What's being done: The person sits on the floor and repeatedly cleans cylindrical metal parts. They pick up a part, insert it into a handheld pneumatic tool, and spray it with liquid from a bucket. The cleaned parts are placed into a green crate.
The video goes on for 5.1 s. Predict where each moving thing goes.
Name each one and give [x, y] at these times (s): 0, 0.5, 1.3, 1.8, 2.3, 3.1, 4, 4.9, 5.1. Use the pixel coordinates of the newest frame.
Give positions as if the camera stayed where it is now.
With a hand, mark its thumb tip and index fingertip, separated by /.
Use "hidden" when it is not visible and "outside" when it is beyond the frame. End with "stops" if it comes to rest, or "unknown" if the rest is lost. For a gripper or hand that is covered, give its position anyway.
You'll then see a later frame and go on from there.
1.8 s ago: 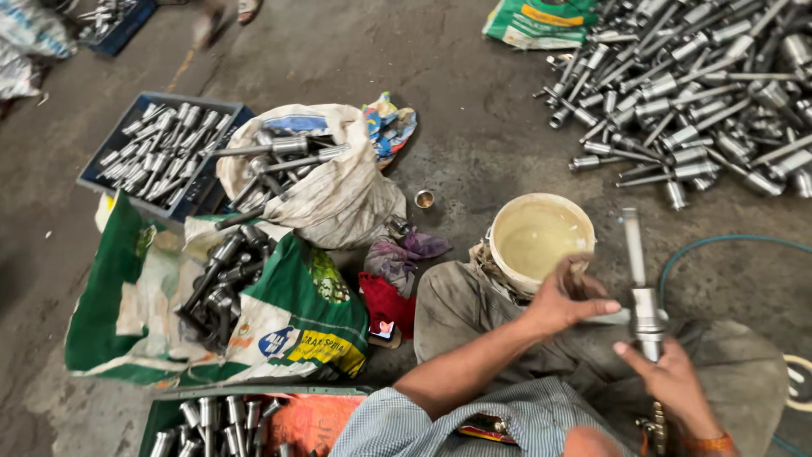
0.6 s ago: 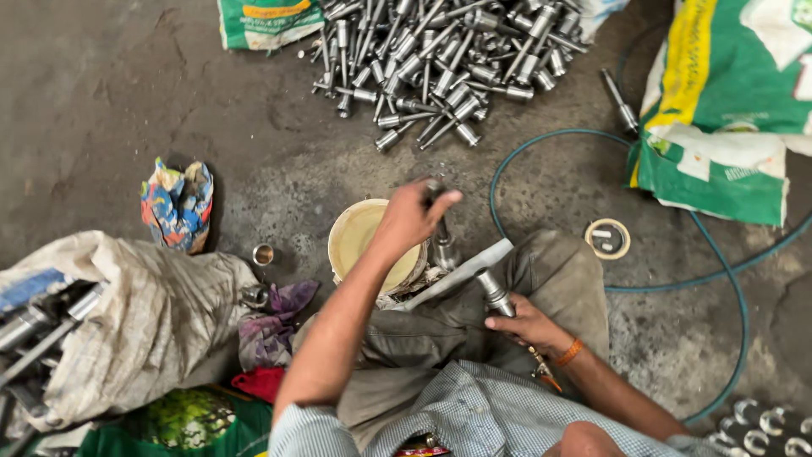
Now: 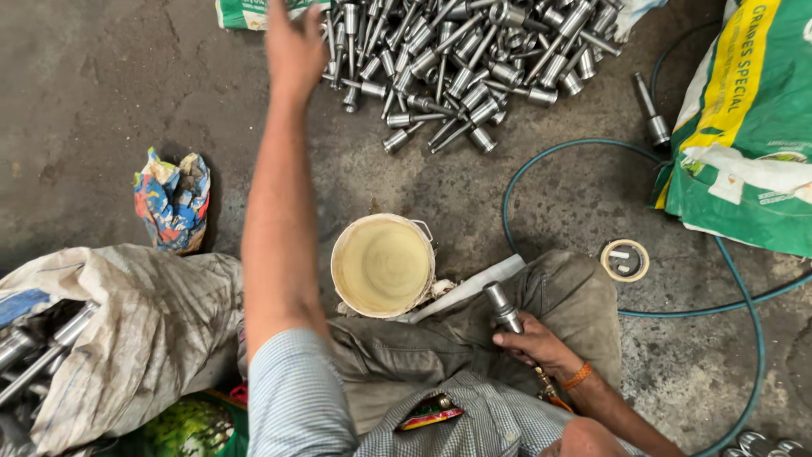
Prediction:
steel pneumatic tool with orange valve and hose: [507, 316] [526, 309] [543, 296] [543, 301] [516, 335] [493, 401] [496, 402] [564, 327] [561, 333]
cylindrical steel part with shaft: hidden hidden hidden hidden outside [428, 385] [429, 391] [576, 264] [550, 267]
left hand: outside [241, 398]/[229, 377] outside outside outside [409, 387]/[402, 366] [374, 380]/[373, 379] [553, 387]/[540, 379] [538, 363]/[534, 341]
right hand: [497, 338]/[494, 327] [515, 326]/[524, 329] [539, 301]/[541, 313] [537, 311]/[553, 326] [506, 349]/[510, 348] [483, 431]/[469, 405] [487, 432]/[477, 405] [544, 324]/[553, 336] [552, 345]/[556, 362]

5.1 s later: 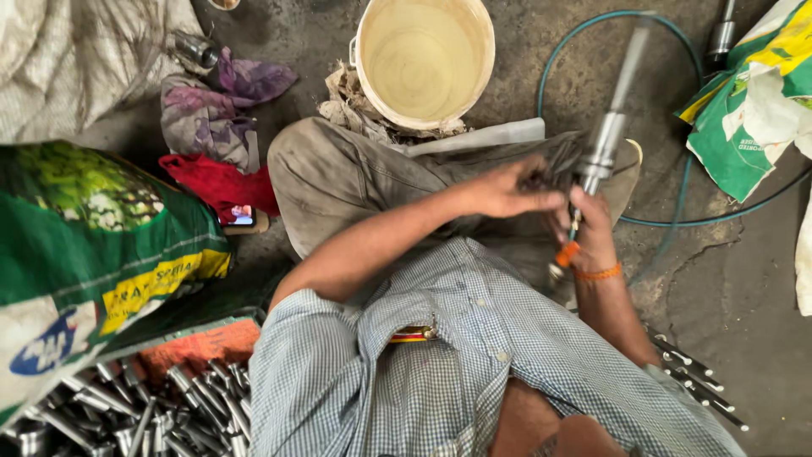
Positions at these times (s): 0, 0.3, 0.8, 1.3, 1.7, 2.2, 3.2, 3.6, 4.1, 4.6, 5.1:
steel pneumatic tool with orange valve and hose: [589, 180] [525, 203] [497, 179] [490, 167] [492, 161] [506, 140] [504, 89] [490, 79] [479, 71] [477, 72] [474, 140]
cylindrical steel part with shaft: [618, 108] [513, 125] [460, 107] [448, 101] [446, 96] [445, 83] [435, 55] [425, 50] [417, 46] [419, 45] [433, 67]
left hand: [554, 203]/[542, 189] [531, 181]/[549, 193] [497, 144]/[516, 163] [484, 130]/[504, 150] [480, 120]/[509, 141] [475, 102]/[513, 116] [480, 99]/[499, 97] [470, 97]/[483, 86] [463, 90]/[478, 84] [455, 85]/[480, 81] [444, 75]/[470, 99]
right hand: [576, 189]/[566, 208] [533, 209]/[511, 234] [494, 221]/[513, 177] [492, 222]/[504, 162] [497, 214]/[501, 158] [536, 171]/[517, 135] [577, 92]/[502, 102] [564, 77]/[490, 97] [547, 66]/[488, 85] [546, 73]/[495, 79] [484, 203]/[513, 158]

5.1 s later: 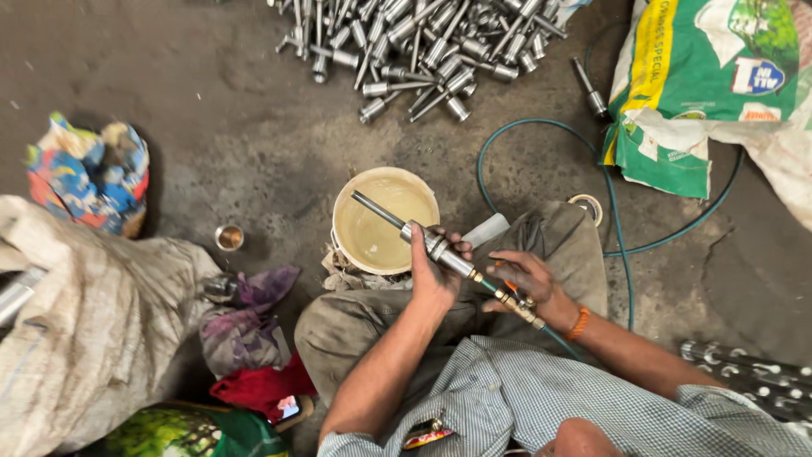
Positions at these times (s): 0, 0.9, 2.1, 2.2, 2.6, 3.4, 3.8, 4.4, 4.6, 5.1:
steel pneumatic tool with orange valve and hose: [457, 263] [513, 305] [516, 295] [519, 293] [512, 259] [511, 241] [529, 235] [535, 235] [531, 237] [530, 220]
cylindrical steel part with shaft: [401, 225] [478, 249] [487, 248] [487, 245] [487, 183] hidden hidden hidden hidden hidden
left hand: [412, 226]/[439, 233] [524, 277]/[519, 267] [481, 227]/[477, 210] [486, 210]/[472, 203] [501, 168]/[484, 165] [439, 150]/[432, 127] [206, 392]/[190, 384] [284, 369]/[220, 368] [289, 394]/[280, 390] outside
right hand: [490, 309]/[493, 264] [506, 323]/[489, 319] [501, 314]/[497, 297] [502, 311]/[506, 296] [504, 282]/[504, 277] [501, 261]/[507, 260] [517, 247]/[526, 254] [521, 247]/[534, 258] [521, 248]/[533, 258] [519, 231]/[536, 240]

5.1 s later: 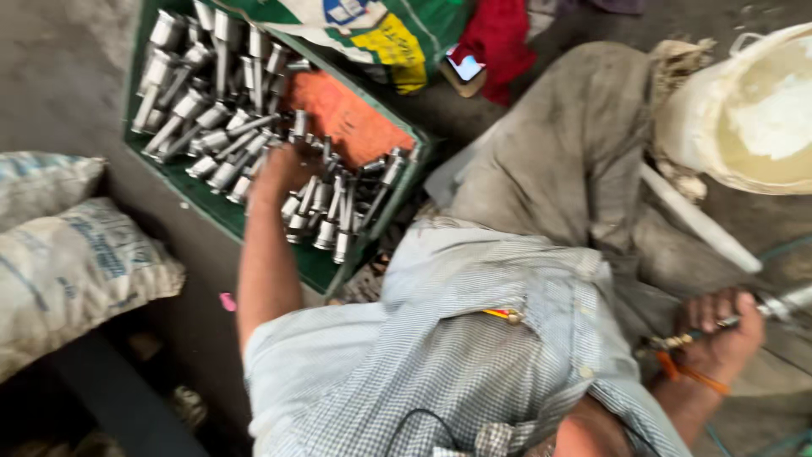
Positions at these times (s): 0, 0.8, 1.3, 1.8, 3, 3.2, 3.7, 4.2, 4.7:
steel pneumatic tool with orange valve and hose: [771, 308] [760, 312] [746, 318] [725, 298] [679, 273] [681, 291] [704, 274] [795, 356] [777, 379]
cylindrical steel part with shaft: hidden [366, 168] [340, 152] [437, 18] [777, 239] [747, 249] [804, 243] outside outside
left hand: [326, 163]/[318, 147] [380, 169]/[363, 152] [369, 170]/[360, 126] [455, 73]/[468, 33] outside outside outside [634, 371]/[683, 373] [716, 353]/[735, 327]
right hand: [746, 295]/[733, 317] [738, 297]/[728, 320] [718, 307]/[714, 306] [695, 285]/[687, 297] [647, 258]/[653, 269] [649, 277]/[657, 276] [658, 261]/[666, 263] [773, 337]/[751, 341] [768, 365]/[740, 365]

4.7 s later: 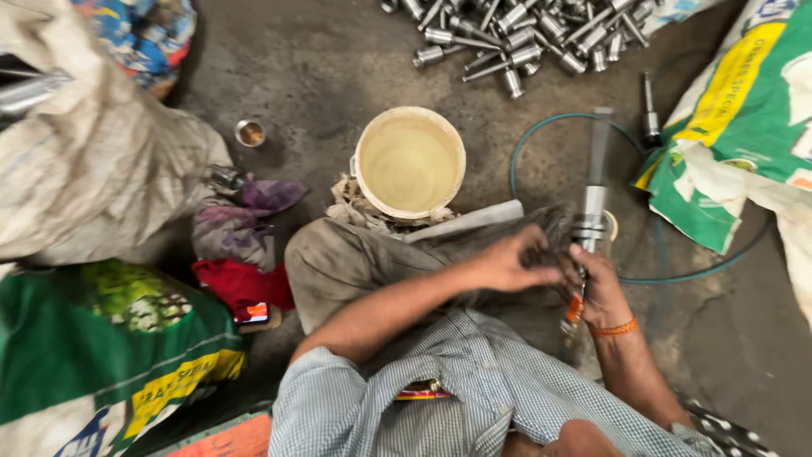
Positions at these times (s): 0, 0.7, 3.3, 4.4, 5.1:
steel pneumatic tool with orange valve and hose: [585, 248] [500, 258] [467, 256] [491, 240] [497, 251]
cylindrical steel part with shaft: [595, 188] [462, 198] [428, 199] [442, 201] [453, 208]
small white chalk piece: hidden hidden [600, 221] [591, 195] [579, 175]
left hand: [552, 275]/[543, 248] [494, 218]/[505, 236] [447, 226]/[459, 230] [477, 222]/[488, 222] [491, 234]/[495, 235]
right hand: [572, 248]/[570, 262] [510, 285]/[517, 251] [591, 233]/[596, 227] [592, 201]/[597, 200] [583, 183]/[592, 176]

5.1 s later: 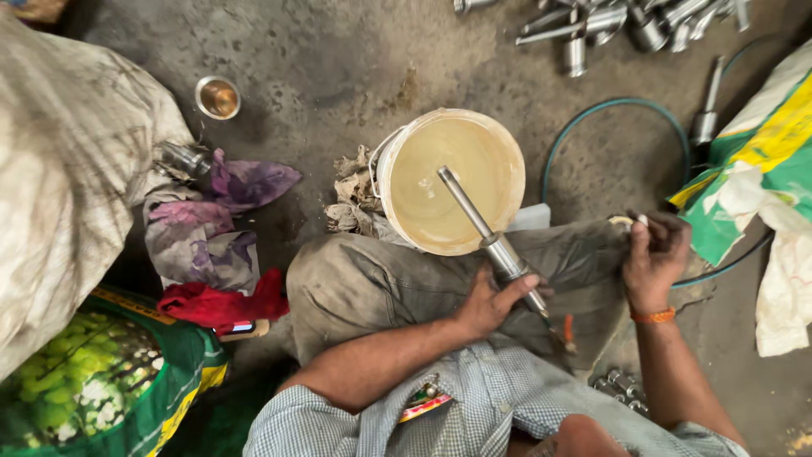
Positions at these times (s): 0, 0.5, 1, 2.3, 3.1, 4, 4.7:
steel pneumatic tool with orange valve and hose: [533, 298] [522, 279] [520, 278] [491, 301] [510, 288] [527, 359] [483, 290]
cylindrical steel part with shaft: [485, 232] [490, 221] [493, 220] [456, 238] [486, 206] [526, 293] [465, 243]
small white chalk piece: [642, 221] [476, 177] [459, 179] [640, 251] [661, 285] [661, 285] hidden
left hand: [530, 280]/[530, 274] [535, 267]/[516, 244] [535, 264]/[518, 247] [496, 278]/[492, 264] [524, 249]/[515, 243] [567, 354]/[566, 321] [513, 285]/[483, 216]
right hand: [638, 223]/[650, 216] [487, 181]/[483, 171] [470, 180]/[474, 174] [639, 247]/[642, 238] [543, 325]/[542, 321] [522, 348]/[495, 340] [472, 306]/[477, 271]

